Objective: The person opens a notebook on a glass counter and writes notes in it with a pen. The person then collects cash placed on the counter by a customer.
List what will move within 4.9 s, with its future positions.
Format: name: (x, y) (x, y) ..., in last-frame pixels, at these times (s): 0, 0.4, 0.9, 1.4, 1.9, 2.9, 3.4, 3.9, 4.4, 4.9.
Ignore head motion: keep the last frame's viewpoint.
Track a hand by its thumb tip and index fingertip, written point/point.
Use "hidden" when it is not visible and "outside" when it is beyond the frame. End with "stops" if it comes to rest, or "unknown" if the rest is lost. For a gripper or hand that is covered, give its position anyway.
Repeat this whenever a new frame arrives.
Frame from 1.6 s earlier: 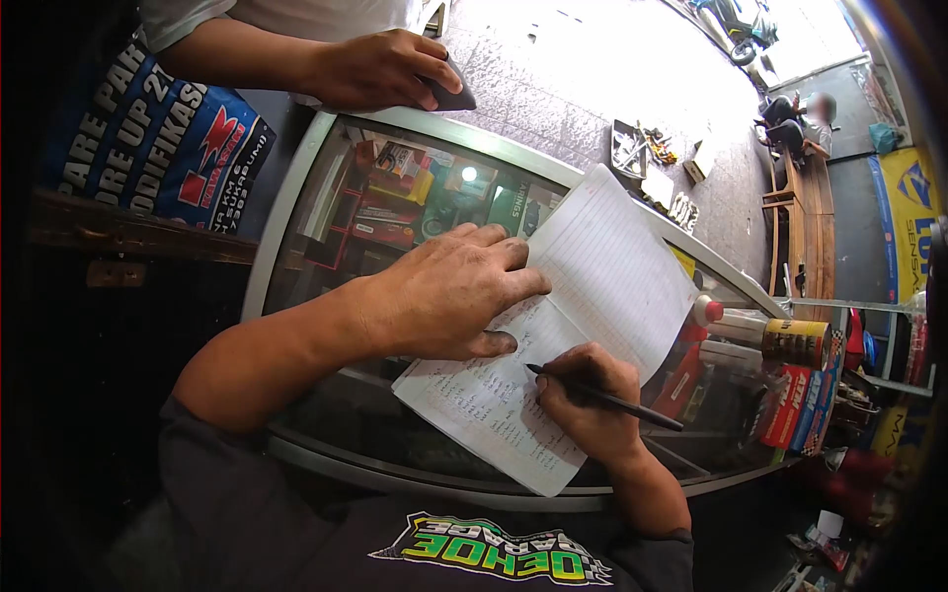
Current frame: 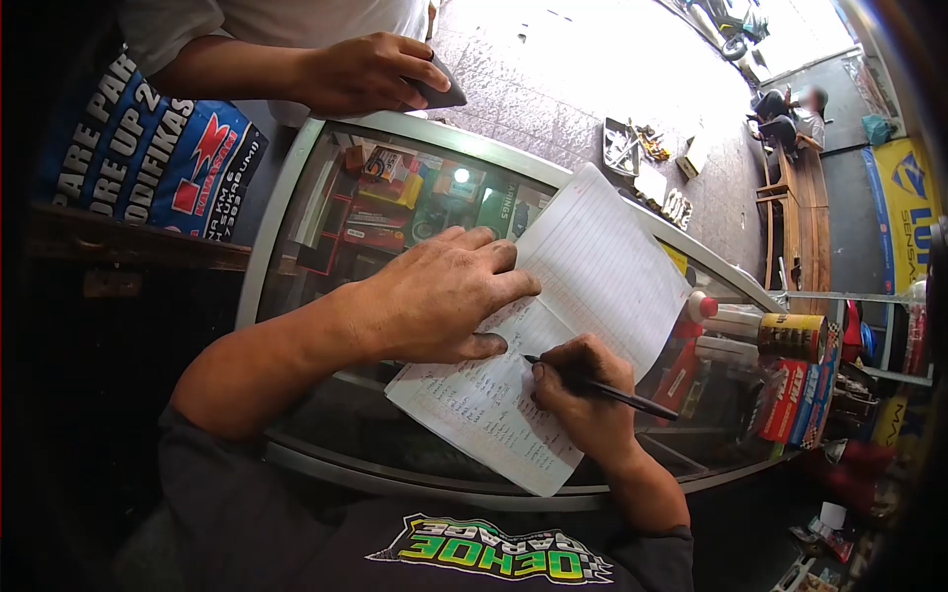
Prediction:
black pen: (601, 386) (602, 385) (604, 383) (605, 381) (604, 379) (603, 407) (598, 398) (601, 396) stops

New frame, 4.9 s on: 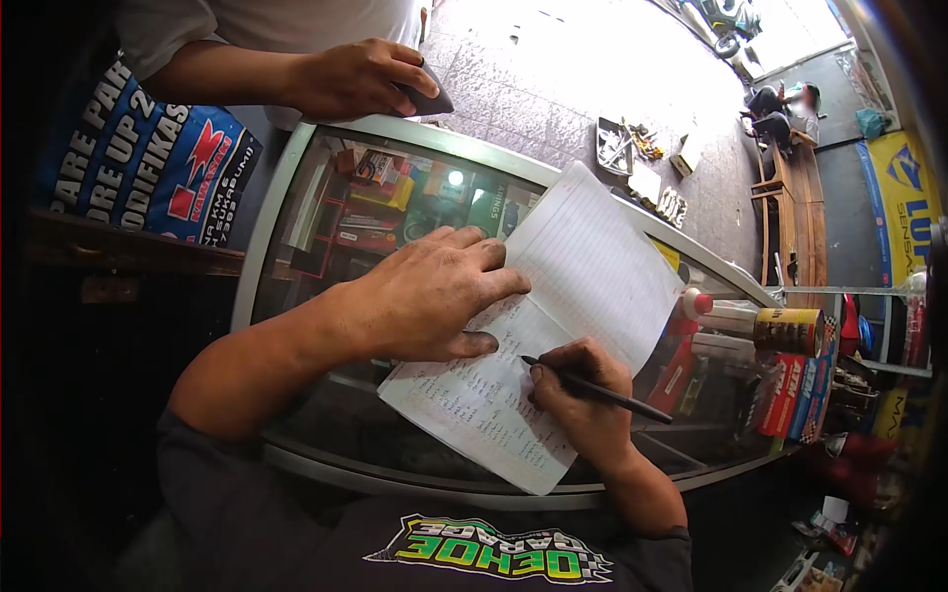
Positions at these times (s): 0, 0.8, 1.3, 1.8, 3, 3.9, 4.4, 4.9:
black pen: (597, 389) (627, 352) (626, 350) (612, 359) (608, 356) stops
right hand: (532, 374)/(544, 364) (562, 337)/(573, 330) (564, 335)/(575, 328) (549, 344)/(561, 332) (545, 347)/(551, 336) (547, 338)/(553, 332) stops

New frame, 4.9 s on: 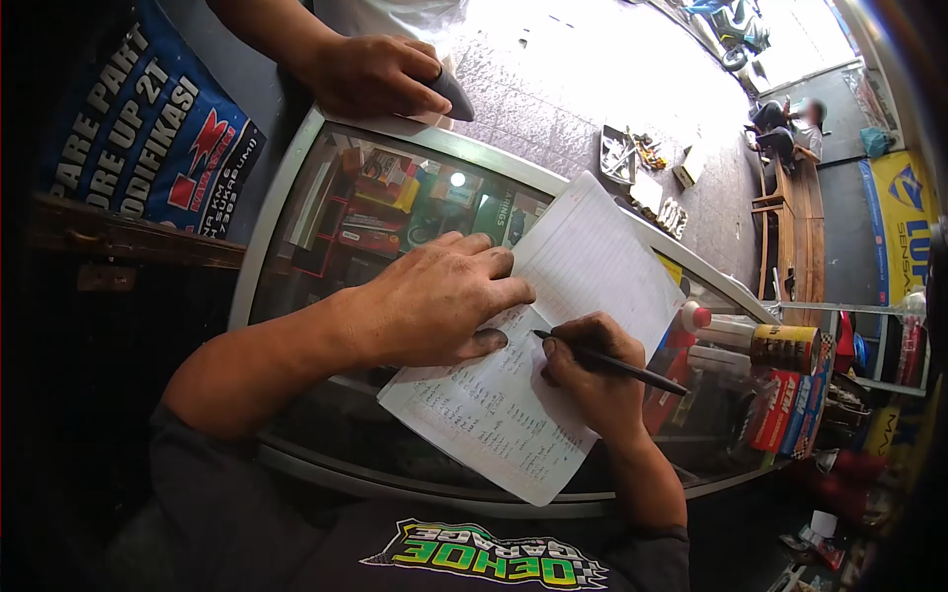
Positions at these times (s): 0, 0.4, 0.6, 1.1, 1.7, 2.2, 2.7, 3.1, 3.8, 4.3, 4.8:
black pen: (610, 361) (612, 367) (612, 374) (612, 369) (613, 366) (614, 365) (614, 364) (610, 394) (617, 377) stops
right hand: (546, 345)/(557, 339) (551, 349)/(560, 342) (551, 356)/(559, 351) (553, 353)/(559, 347) (553, 350)/(561, 346) (552, 349)/(560, 343) (554, 345)/(561, 341) (543, 384)/(555, 374) (557, 364)/(562, 354) stops

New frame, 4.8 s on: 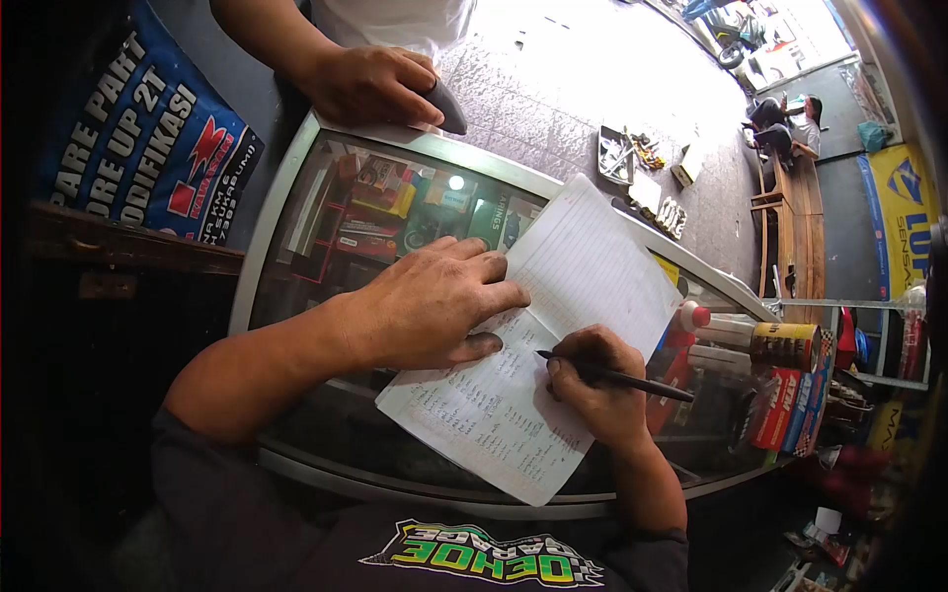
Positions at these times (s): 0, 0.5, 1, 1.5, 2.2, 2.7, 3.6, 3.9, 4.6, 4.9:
right hand: (552, 367)/(559, 355) (548, 366)/(557, 354) (548, 367)/(557, 355) (553, 359)/(558, 354) (556, 354)/(560, 352) (553, 353)/(560, 349) (559, 347)/(566, 347) (557, 348)/(565, 344) (555, 368)/(564, 360) (555, 363)/(565, 357)

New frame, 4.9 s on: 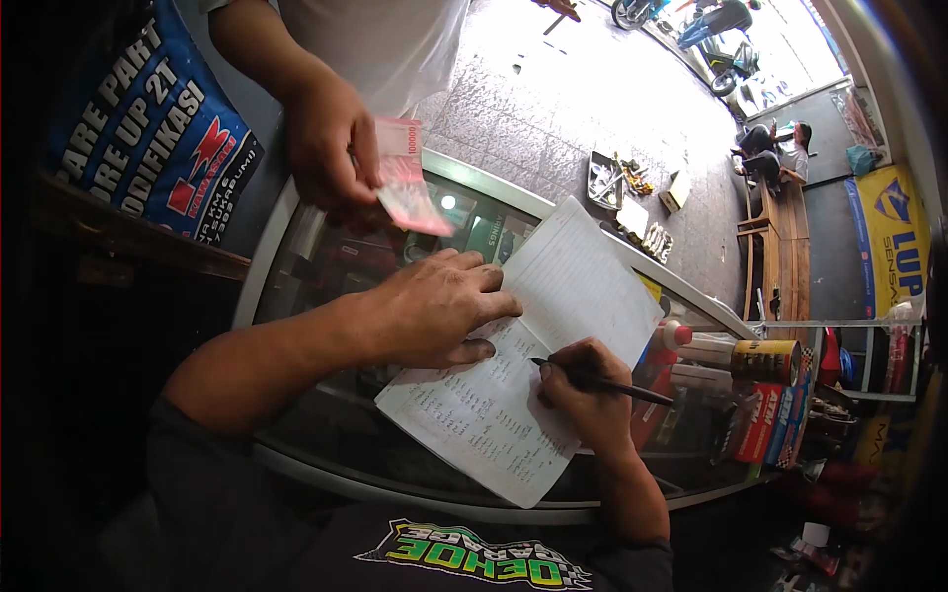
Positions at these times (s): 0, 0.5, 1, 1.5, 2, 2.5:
black pen: (601, 380) (602, 380) (603, 380) (603, 383) (553, 375) (566, 356)
pink banknote: (406, 178) (406, 178) (416, 171) (420, 177) (447, 201) hidden
left hand: (483, 351)/(513, 308) (485, 350)/(512, 308) (472, 289)/(492, 248) (430, 265)/(451, 201) (435, 262)/(461, 215) (469, 254)/(494, 220)
right hand: (543, 371)/(552, 365) (543, 369)/(553, 363) (549, 362)/(557, 360) (549, 361)/(557, 360) (566, 406)/(591, 399) (583, 375)/(608, 359)

